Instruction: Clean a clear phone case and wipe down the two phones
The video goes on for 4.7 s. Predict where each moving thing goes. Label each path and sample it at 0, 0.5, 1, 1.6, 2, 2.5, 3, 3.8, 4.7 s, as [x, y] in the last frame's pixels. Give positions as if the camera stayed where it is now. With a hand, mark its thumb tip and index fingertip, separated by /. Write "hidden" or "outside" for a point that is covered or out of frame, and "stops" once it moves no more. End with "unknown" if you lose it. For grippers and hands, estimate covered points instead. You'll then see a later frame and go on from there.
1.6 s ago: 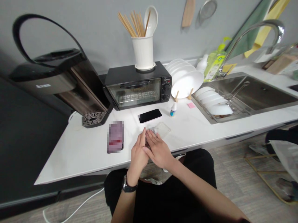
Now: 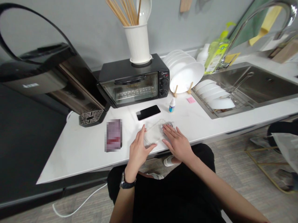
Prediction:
small gray cleaning cloth: [167, 128] [149, 131] [167, 129] [156, 125] [157, 136] [167, 123] [152, 135] [153, 128] [164, 122]
left hand: [154, 143]/[144, 124] [146, 142]/[142, 125] [154, 143]/[144, 124] [151, 144]/[144, 124] [154, 145]/[146, 124] [154, 143]/[147, 123] [150, 145]/[145, 124] [151, 144]/[146, 123] [154, 144]/[147, 123]
right hand: [162, 140]/[158, 128] [142, 145]/[145, 131] [163, 141]/[158, 130] [146, 134]/[150, 123] [157, 148]/[149, 140] [155, 131]/[161, 120] [149, 153]/[141, 142] [146, 137]/[150, 125] [151, 130]/[156, 119]

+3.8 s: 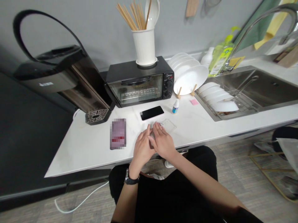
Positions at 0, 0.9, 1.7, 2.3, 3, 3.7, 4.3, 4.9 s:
small gray cleaning cloth: [157, 128] [168, 123] [174, 125] [156, 132] [167, 122] [173, 124] [167, 131] [159, 135]
right hand: [149, 137]/[153, 125] [155, 130]/[160, 119] [167, 135]/[168, 124] [150, 146]/[150, 132] [156, 130]/[161, 120] [164, 134]/[165, 124] [161, 142]/[160, 129] [157, 149]/[154, 134]

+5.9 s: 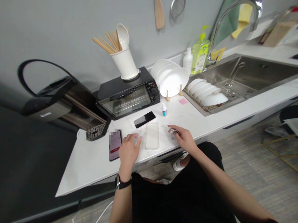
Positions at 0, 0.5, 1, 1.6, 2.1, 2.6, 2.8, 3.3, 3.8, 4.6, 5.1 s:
small gray cleaning cloth: [174, 132] [161, 139] [159, 138] [163, 131] [165, 131] [152, 128] [140, 139] [156, 132] [141, 140] [144, 134] [154, 133]
lilac phone with black screen: [145, 120] [145, 118] [136, 120] [148, 134] [149, 137] [150, 137] [150, 136] [148, 137] [149, 134] [150, 135] [148, 136]
left hand: [140, 136]/[139, 135] [144, 124]/[139, 115] [130, 121]/[135, 124] [142, 137]/[143, 134] [149, 145]/[143, 134] [151, 145]/[142, 132] [145, 145]/[139, 131] [150, 144]/[137, 131] [141, 146]/[137, 133] [144, 145]/[137, 130] [150, 144]/[137, 132]
right hand: [173, 132]/[166, 126] [156, 151]/[151, 142] [155, 140]/[152, 131] [155, 128]/[160, 133] [160, 130]/[162, 131] [153, 130]/[151, 125] [143, 142]/[139, 138] [157, 138]/[153, 129] [139, 154]/[135, 146] [142, 144]/[141, 133] [155, 144]/[148, 134]

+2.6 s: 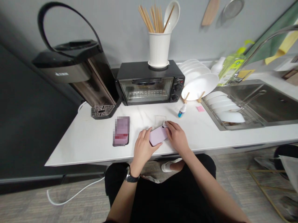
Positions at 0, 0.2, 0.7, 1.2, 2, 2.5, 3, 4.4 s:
small gray cleaning cloth: [166, 125] [152, 133] [169, 130] [153, 134] [156, 129] [167, 130] [156, 128] [162, 136]
left hand: [160, 142]/[154, 126] [154, 140]/[151, 124] [159, 140]/[150, 123] [149, 140]/[150, 125] [152, 140]/[151, 123] [159, 141]/[149, 124] [150, 139]/[150, 124] [157, 140]/[149, 123]
right hand: [167, 127]/[164, 122] [155, 137]/[150, 131] [169, 136]/[166, 127] [149, 148]/[145, 138] [152, 138]/[152, 127] [166, 142]/[161, 130] [150, 138]/[151, 127] [157, 151]/[156, 136]

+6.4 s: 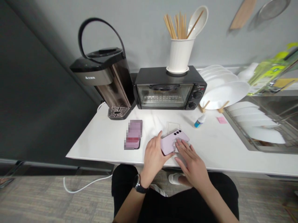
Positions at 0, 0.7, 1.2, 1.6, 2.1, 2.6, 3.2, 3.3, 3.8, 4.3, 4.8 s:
small gray cleaning cloth: [178, 144] [167, 145] [185, 137] [166, 142] [184, 137] [167, 146] [181, 134] [173, 135] [178, 145] [177, 135] [180, 143]
left hand: [171, 152]/[162, 131] [162, 147]/[162, 131] [172, 151]/[162, 130] [162, 146]/[161, 131] [172, 151]/[162, 130] [162, 146]/[160, 131] [170, 149]/[162, 130] [166, 147]/[162, 130] [168, 150]/[161, 130] stops
right hand: [176, 158]/[177, 142] [156, 161]/[155, 145] [179, 143]/[181, 132] [157, 157]/[157, 143] [179, 143]/[180, 132] [157, 162]/[157, 146] [171, 140]/[176, 131] [164, 144]/[167, 133] [173, 156]/[170, 144] [169, 142]/[169, 132] [176, 154]/[172, 142]

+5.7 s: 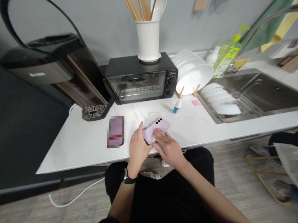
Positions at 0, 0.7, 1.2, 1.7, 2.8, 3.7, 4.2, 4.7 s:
small gray cleaning cloth: [157, 134] [150, 136] [162, 123] [158, 133] [156, 126] [148, 132] [158, 123] [163, 129]
left hand: [152, 140]/[142, 122] [146, 138]/[142, 123] [155, 139]/[144, 120] [153, 139]/[142, 122] [151, 139]/[143, 123] [143, 140]/[141, 122] [152, 138]/[141, 122] [154, 139]/[141, 122]
right hand: [155, 145]/[149, 134] [144, 151]/[140, 140] [157, 128]/[158, 120] [157, 142]/[150, 133] [149, 134]/[148, 124] [144, 143]/[140, 133] [151, 132]/[153, 122] [157, 137]/[154, 127]

